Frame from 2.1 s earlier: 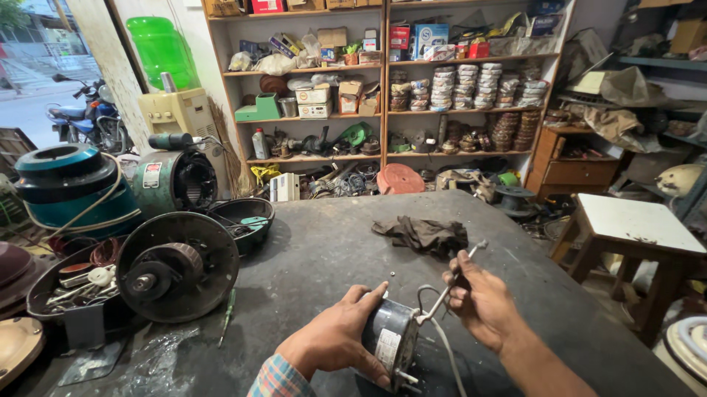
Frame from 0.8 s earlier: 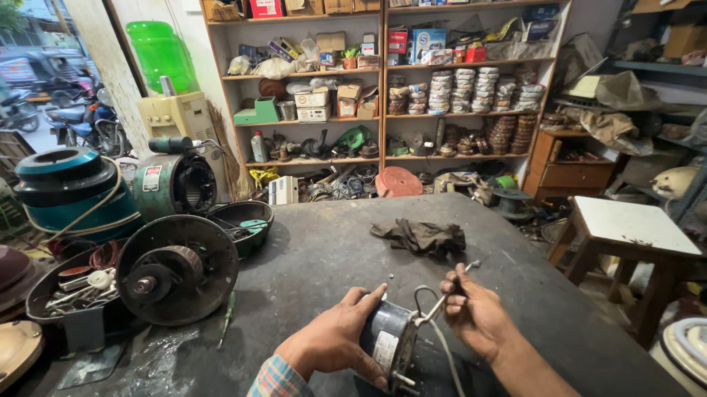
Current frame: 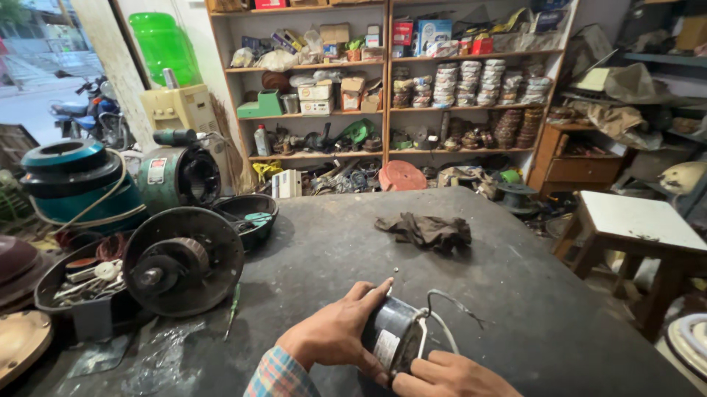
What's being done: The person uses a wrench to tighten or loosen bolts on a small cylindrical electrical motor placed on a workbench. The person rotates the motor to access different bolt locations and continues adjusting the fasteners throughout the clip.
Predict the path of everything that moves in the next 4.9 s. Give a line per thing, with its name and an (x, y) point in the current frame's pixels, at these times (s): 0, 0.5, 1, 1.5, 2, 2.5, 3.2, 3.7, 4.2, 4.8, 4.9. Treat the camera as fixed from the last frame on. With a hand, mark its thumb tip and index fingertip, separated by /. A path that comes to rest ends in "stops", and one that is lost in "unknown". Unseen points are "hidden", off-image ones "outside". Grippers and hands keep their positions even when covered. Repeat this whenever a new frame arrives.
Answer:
small cylindrical electric motor: (393, 340) (400, 333) (397, 335) (395, 312) (398, 332) (396, 335) (395, 335) (394, 327) (397, 332) stops
silver ring wrench: (422, 346) (476, 287) (454, 301) (372, 369) (455, 358) (466, 299) (456, 305) (412, 278) (500, 296) (457, 305) (454, 308)
left hand: (380, 386)/(387, 277) (406, 349)/(384, 279) (404, 350)/(384, 280) (410, 340)/(388, 276) (401, 350)/(386, 279) (401, 349)/(387, 279) (401, 350)/(387, 279) (399, 351)/(385, 282) (404, 353)/(389, 279) (396, 379)/(388, 278) (396, 380)/(387, 279)
right hand: outside/(418, 392) (501, 263)/(485, 276) (473, 281)/(464, 288) (396, 363)/(403, 356) (442, 351)/(452, 358) (491, 274)/(478, 285) (473, 287)/(462, 295) (407, 310)/(412, 309) (483, 295)/(471, 318) (479, 285)/(468, 295) (474, 286)/(462, 296)

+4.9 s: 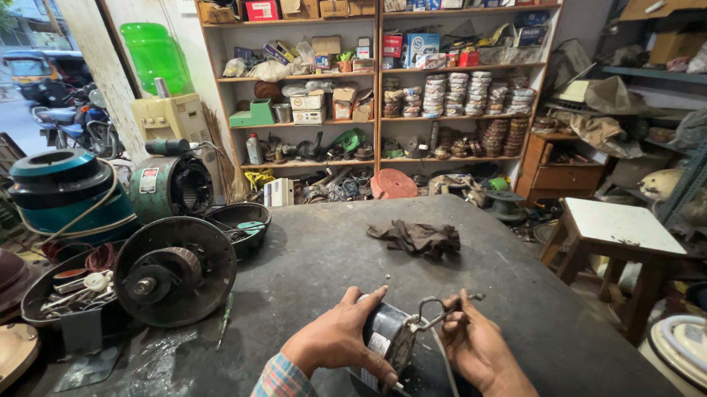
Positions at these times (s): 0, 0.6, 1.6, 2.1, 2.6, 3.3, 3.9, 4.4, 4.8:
silver ring wrench: (445, 314) (411, 308) (450, 309) (408, 363) (471, 302) (448, 295) (472, 354) (453, 306) (453, 290)
right hand: (464, 292)/(453, 302) (412, 329)/(410, 329) (470, 286)/(460, 295) outside (498, 279)/(481, 293) (471, 266)/(458, 278) (479, 344)/(466, 359) (480, 282)/(469, 294) (465, 271)/(454, 286)

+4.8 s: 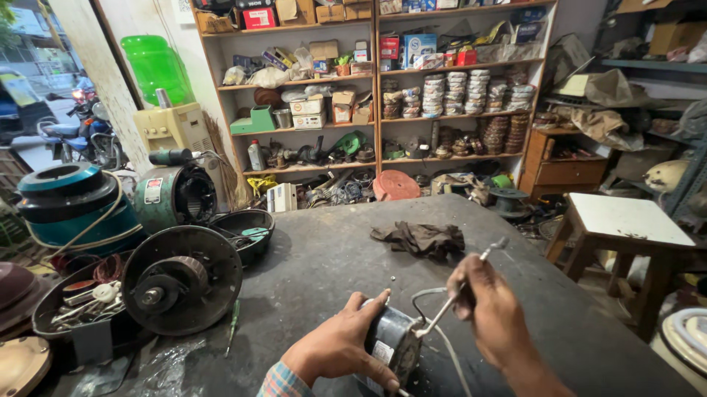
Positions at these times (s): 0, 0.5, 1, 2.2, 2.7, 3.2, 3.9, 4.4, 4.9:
small cylindrical electric motor: (392, 347) (395, 347) (394, 346) (390, 352) (396, 342) (397, 330) (371, 311) (368, 317) (368, 317)
silver ring wrench: (458, 290) (430, 358) (467, 305) (410, 377) (432, 367) (433, 339) (419, 344) (438, 318) (426, 308)
left hand: (390, 392)/(384, 289) (393, 392)/(387, 287) (393, 388)/(386, 288) outside/(378, 286) (408, 370)/(378, 272) (407, 315)/(379, 265) (370, 280)/(361, 262) (356, 289)/(357, 266) (357, 291)/(359, 268)
right hand: (470, 271)/(459, 286) outside (497, 277)/(484, 291) outside outside outside/(422, 389) (436, 378)/(425, 363) (450, 321)/(436, 313) (440, 310)/(429, 307)

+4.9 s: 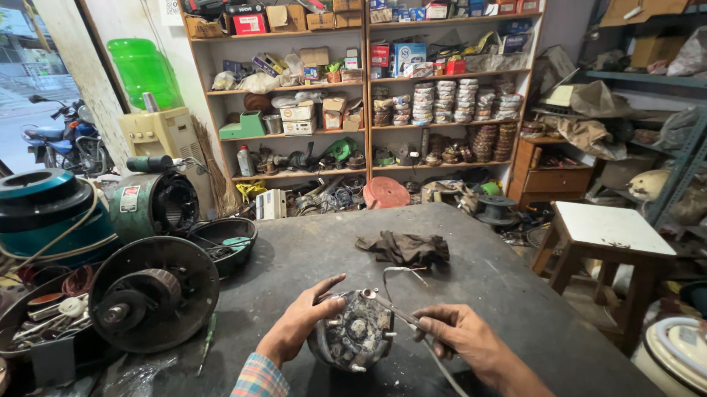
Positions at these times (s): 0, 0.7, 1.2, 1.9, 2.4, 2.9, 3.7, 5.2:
small cylindrical electric motor: (351, 330) (353, 331) (358, 327) (362, 326) (364, 325) (365, 328) (365, 323) (359, 345)
silver ring wrench: (411, 320) (412, 312) (416, 299) (422, 311) (411, 275) (357, 243) (394, 343) hidden
left hand: (340, 303)/(343, 279) (339, 303)/(338, 275) (349, 307)/(334, 268) (351, 303)/(336, 267) (352, 309)/(335, 268) (353, 312)/(333, 268) (357, 304)/(335, 265) (336, 296)/(350, 284)
right hand: (425, 322)/(414, 319) (421, 312)/(412, 312) (445, 302)/(438, 288) (443, 325)/(440, 319) (440, 264)/(438, 262) (342, 215)/(337, 196) (421, 396)/outside (275, 302)/(271, 286)

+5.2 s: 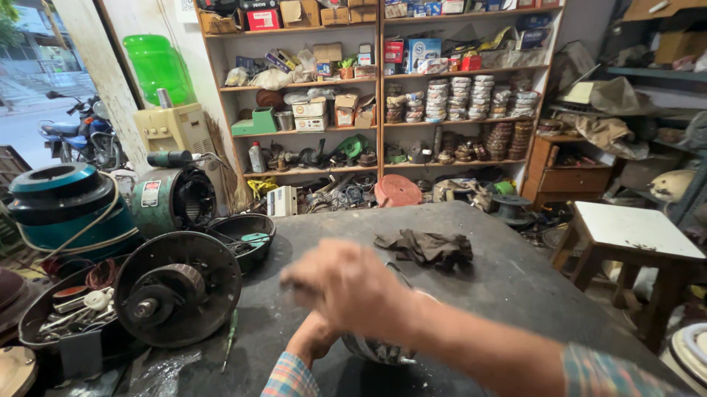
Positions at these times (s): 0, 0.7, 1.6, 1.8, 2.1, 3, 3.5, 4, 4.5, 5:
small cylindrical electric motor: (378, 344) (384, 321) (389, 315) (387, 319) (386, 317) (405, 332) (410, 343) (406, 342) stops
silver ring wrench: hidden (445, 319) (371, 309) (411, 333) (443, 328) (501, 305) (567, 322) stops
left hand: (355, 294)/(367, 282) (376, 305)/(348, 264) (376, 301)/(351, 265) (381, 299)/(353, 266) (380, 297)/(354, 266) (407, 324)/(368, 266) (424, 353)/(383, 271) (424, 366)/(382, 274) stops
right hand: (300, 300)/(296, 284) (486, 368)/(474, 357) (331, 393)/(309, 382) outside/(405, 394) (472, 383)/(472, 379) (505, 318)/(507, 311) (447, 311)/(455, 299) (434, 323)/(446, 325) (431, 332)/(441, 316) (482, 312)/(479, 300)

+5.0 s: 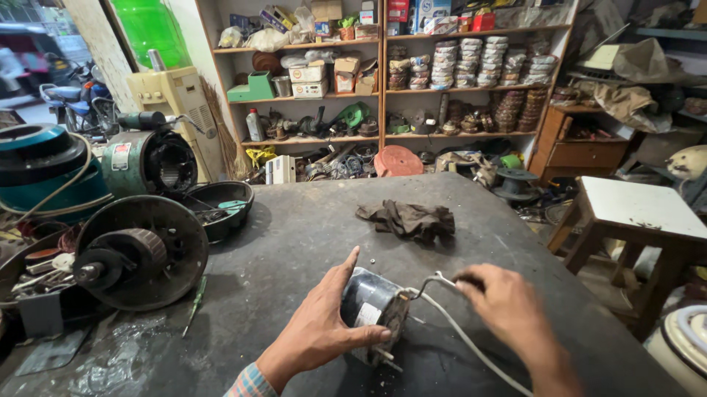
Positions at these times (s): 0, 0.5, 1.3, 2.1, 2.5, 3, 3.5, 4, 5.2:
silver ring wrench: (501, 301) (501, 301) (501, 301) (501, 301) (501, 301) (501, 301) (501, 301) (501, 301) (463, 277)
right hand: (461, 286)/(461, 274) (425, 288)/(427, 278) (403, 302)/(411, 288) (404, 299)/(413, 289) (403, 299)/(413, 291) (403, 303)/(407, 293) (403, 298)/(411, 287) (404, 299)/(412, 286) (456, 298)/(457, 290)

